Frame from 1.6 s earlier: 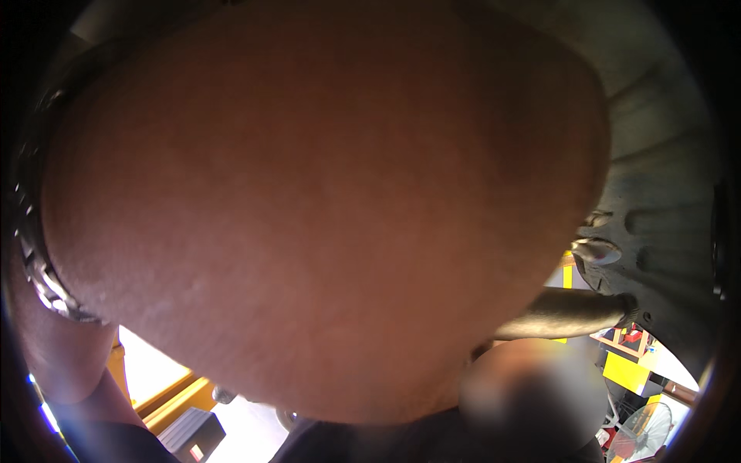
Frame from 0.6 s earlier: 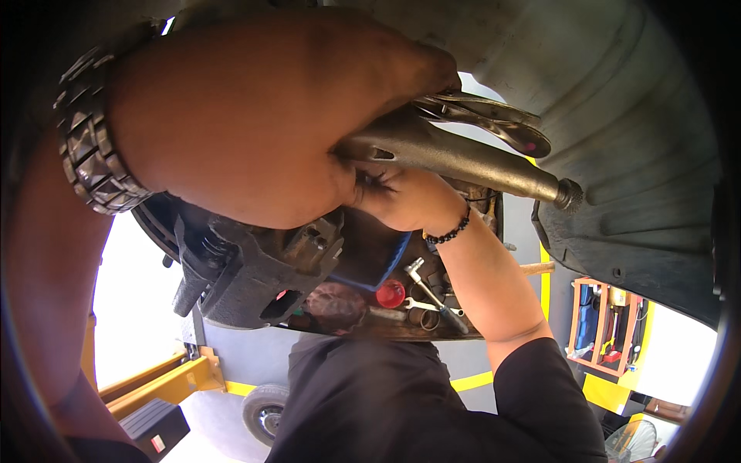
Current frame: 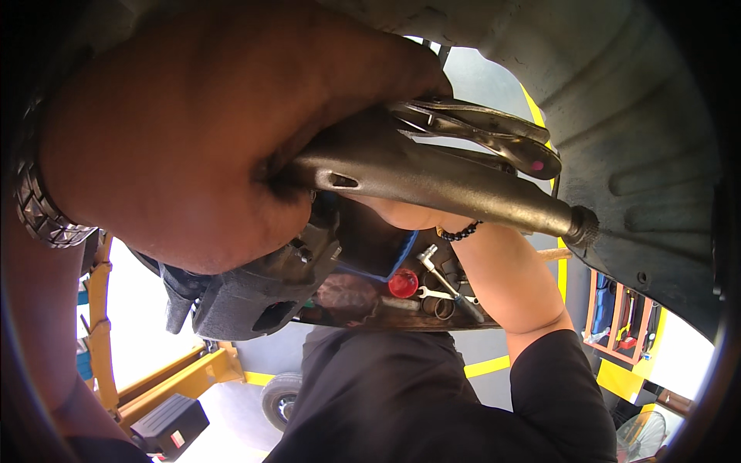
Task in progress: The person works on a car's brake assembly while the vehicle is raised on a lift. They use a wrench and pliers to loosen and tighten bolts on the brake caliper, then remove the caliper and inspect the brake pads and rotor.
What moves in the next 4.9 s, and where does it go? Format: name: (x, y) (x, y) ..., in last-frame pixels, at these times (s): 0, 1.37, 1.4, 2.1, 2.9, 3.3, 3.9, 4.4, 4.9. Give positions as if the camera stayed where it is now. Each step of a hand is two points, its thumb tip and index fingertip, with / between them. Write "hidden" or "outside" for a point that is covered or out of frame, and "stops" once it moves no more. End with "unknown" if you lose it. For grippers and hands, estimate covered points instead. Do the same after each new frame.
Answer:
steel locking pliers: (399, 156) (353, 203) (349, 183) (349, 180) (383, 117) (377, 119) (369, 135) (360, 150) (365, 159)
brake caliper and rotor assembly: (257, 284) (243, 283) (239, 271) (238, 262) (250, 260) stops
left hand: (246, 149)/(431, 93) (214, 198)/(314, 120) (216, 190)/(313, 111) (211, 192)/(330, 104) (198, 145)/(349, 48) (210, 149)/(350, 62) (200, 152)/(333, 59) (187, 167)/(312, 67) (193, 184)/(323, 71)
right hand: (327, 193)/(310, 164) (353, 212)/(334, 168) (353, 210)/(333, 168) (367, 187)/(349, 147) (313, 188)/(308, 178) (305, 179)/(300, 152) (330, 195)/(315, 175) (333, 209)/(323, 197) (322, 205)/(310, 190)

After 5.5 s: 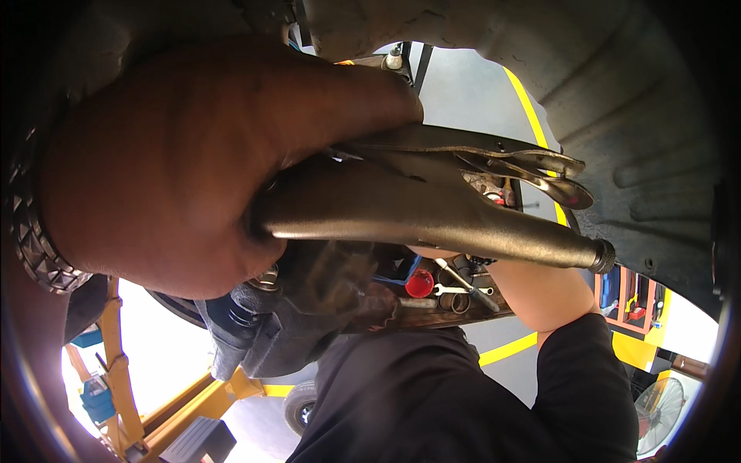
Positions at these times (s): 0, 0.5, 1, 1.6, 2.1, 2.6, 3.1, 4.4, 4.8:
steel locking pliers: (399, 194) (401, 194) (399, 185) (411, 150) (407, 145) (414, 133) (414, 117) (393, 131) (343, 186)
ratchet wrench with dark grip: (465, 284) (465, 284) (465, 284) (465, 284) (446, 264) (462, 265) (380, 177) (451, 271) (435, 221)
brake caliper and rotor assembly: (295, 303) (297, 303) (292, 299) (294, 294) (293, 307) (294, 335) (291, 323) (291, 285) (276, 293)
left hand: (277, 227)/(442, 104) (251, 209)/(386, 104) (249, 208)/(384, 111) (245, 188)/(372, 88) (277, 206)/(358, 89) (346, 177)/(393, 31) (325, 142)/(323, 13) (270, 75)/(237, 15) (474, 288)/(448, 246)
right hand: (367, 214)/(349, 204) (367, 212)/(348, 200) (371, 213)/(352, 199) (359, 205)/(325, 178) (448, 267)/(451, 255) (459, 276)/(457, 242) (380, 153)/(361, 113) (373, 179)/(349, 150) (363, 124)/(344, 130)

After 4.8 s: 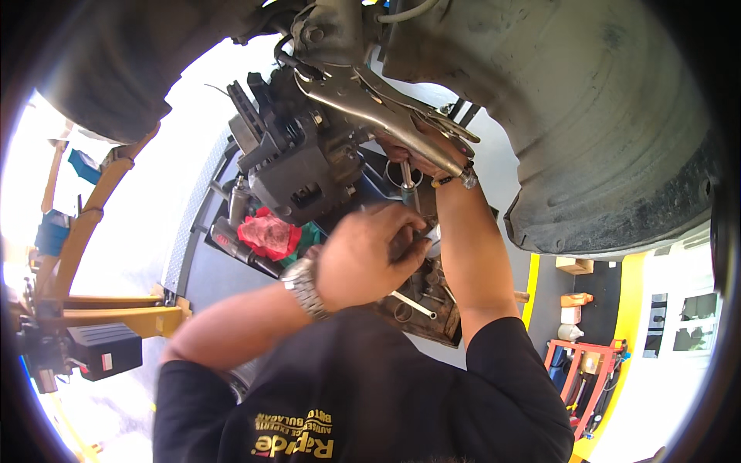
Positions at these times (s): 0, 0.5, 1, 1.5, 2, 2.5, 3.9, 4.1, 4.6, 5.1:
ratchet wrench with dark grip: (408, 179) (420, 190) (415, 195) hidden hidden hidden (397, 234) (410, 221) hidden hidden
brake caliper and rotor assembly: (292, 168) (293, 167) (302, 179) (293, 175) (296, 174) (286, 170) (291, 161) (298, 161) stops
left hand: (418, 231)/(409, 194) (400, 161)/(387, 131) (400, 160)/(393, 143) (387, 161)/(380, 139) (389, 159)/(379, 133) (386, 157)/(377, 132) (388, 148)/(377, 124) (388, 157)/(373, 131) (386, 149)/(381, 127) (378, 138)/(384, 123)
right hand: (390, 116)/(377, 118) (390, 140)/(391, 121) (394, 156)/(389, 135) (386, 129)/(379, 96) (383, 127)/(384, 93) (376, 125)/(373, 96) (388, 132)/(382, 119) (384, 135)/(377, 119) (376, 128)/(374, 117) (383, 124)/(373, 117)

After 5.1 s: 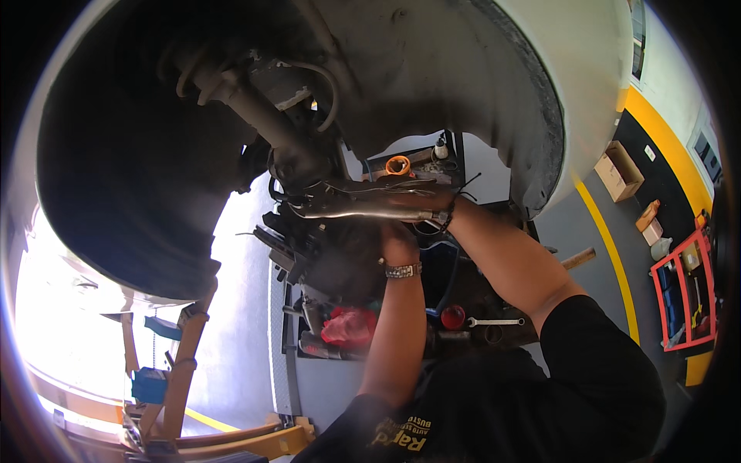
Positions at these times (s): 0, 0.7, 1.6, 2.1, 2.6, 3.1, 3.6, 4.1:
left hand: (385, 209)/(383, 195) (383, 213)/(389, 194) (374, 206)/(370, 196) (375, 214)/(369, 205) (390, 216)/(373, 207) (371, 206)/(372, 195) (365, 211)/(364, 198) (368, 212)/(366, 203)
right hand: (378, 198)/(370, 197) (386, 208)/(370, 197) (379, 215)/(367, 199) (376, 221)/(363, 206) (380, 216)/(365, 201) (378, 211)/(366, 198) (382, 209)/(371, 200) (383, 196)/(373, 199)

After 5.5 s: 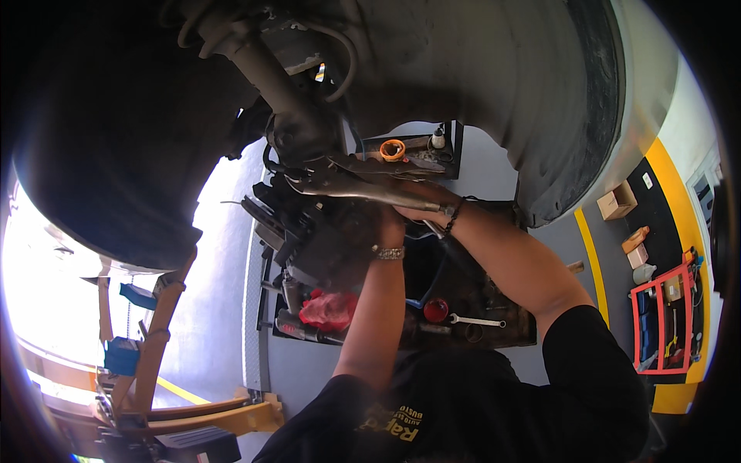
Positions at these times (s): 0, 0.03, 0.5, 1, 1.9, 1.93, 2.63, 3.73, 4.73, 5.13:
steel locking pliers: (357, 184) (357, 184) (357, 184) (357, 184) (378, 177) (381, 180) (375, 171) (382, 189) (354, 193) (354, 193)
ratchet wrench with dark grip: (442, 236) (443, 236) (445, 235) (436, 235) (432, 241) (433, 241) (416, 216) (400, 221) (402, 236) (397, 228)
brake caliper and rotor assembly: (326, 243) (327, 243) (325, 246) (324, 245) (333, 261) (335, 260) (334, 250) (329, 251) stops
left hand: (383, 184)/(374, 174) (382, 184)/(374, 174) (375, 188)/(373, 176) (387, 200)/(376, 186) (361, 195)/(374, 140) (356, 196)/(370, 143) (357, 191)/(361, 142) (362, 184)/(371, 152) (363, 196)/(355, 181) (365, 196)/(365, 175)
right hand: (385, 195)/(375, 183) (386, 195)/(377, 184) (384, 192)/(375, 182) (385, 187)/(373, 179) (369, 189)/(356, 179) (367, 189)/(355, 179) (362, 192)/(350, 187) (379, 185)/(364, 172) (381, 202)/(370, 190) (376, 202)/(367, 193)

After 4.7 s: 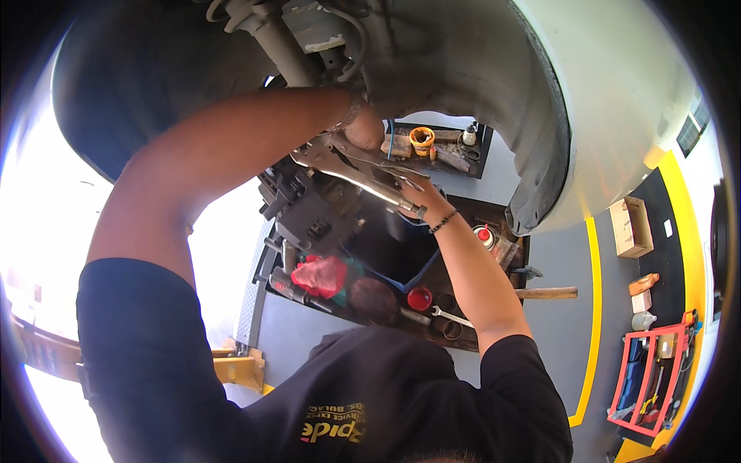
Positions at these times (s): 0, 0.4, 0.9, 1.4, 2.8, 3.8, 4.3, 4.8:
steel locking pliers: (353, 169) (353, 169) (353, 169) (375, 171) (372, 158) (372, 161) stops
ratchet wrench with dark grip: (394, 218) (392, 209) (410, 214) (430, 221) hidden (416, 216) (418, 218) hidden
left hand: (365, 173)/(363, 158) (368, 173)/(375, 155) (365, 176)/(374, 152) (350, 188)/(358, 139) (344, 164)/(354, 115) (341, 167)/(354, 120) (348, 172)/(354, 124) (347, 170)/(356, 126)
right hand: (380, 181)/(372, 168) (376, 181)/(370, 171) (372, 172)/(373, 156) (374, 175)/(366, 157) (347, 158)/(343, 145) (346, 168)/(334, 148) (360, 171)/(341, 156) (368, 178)/(359, 159)

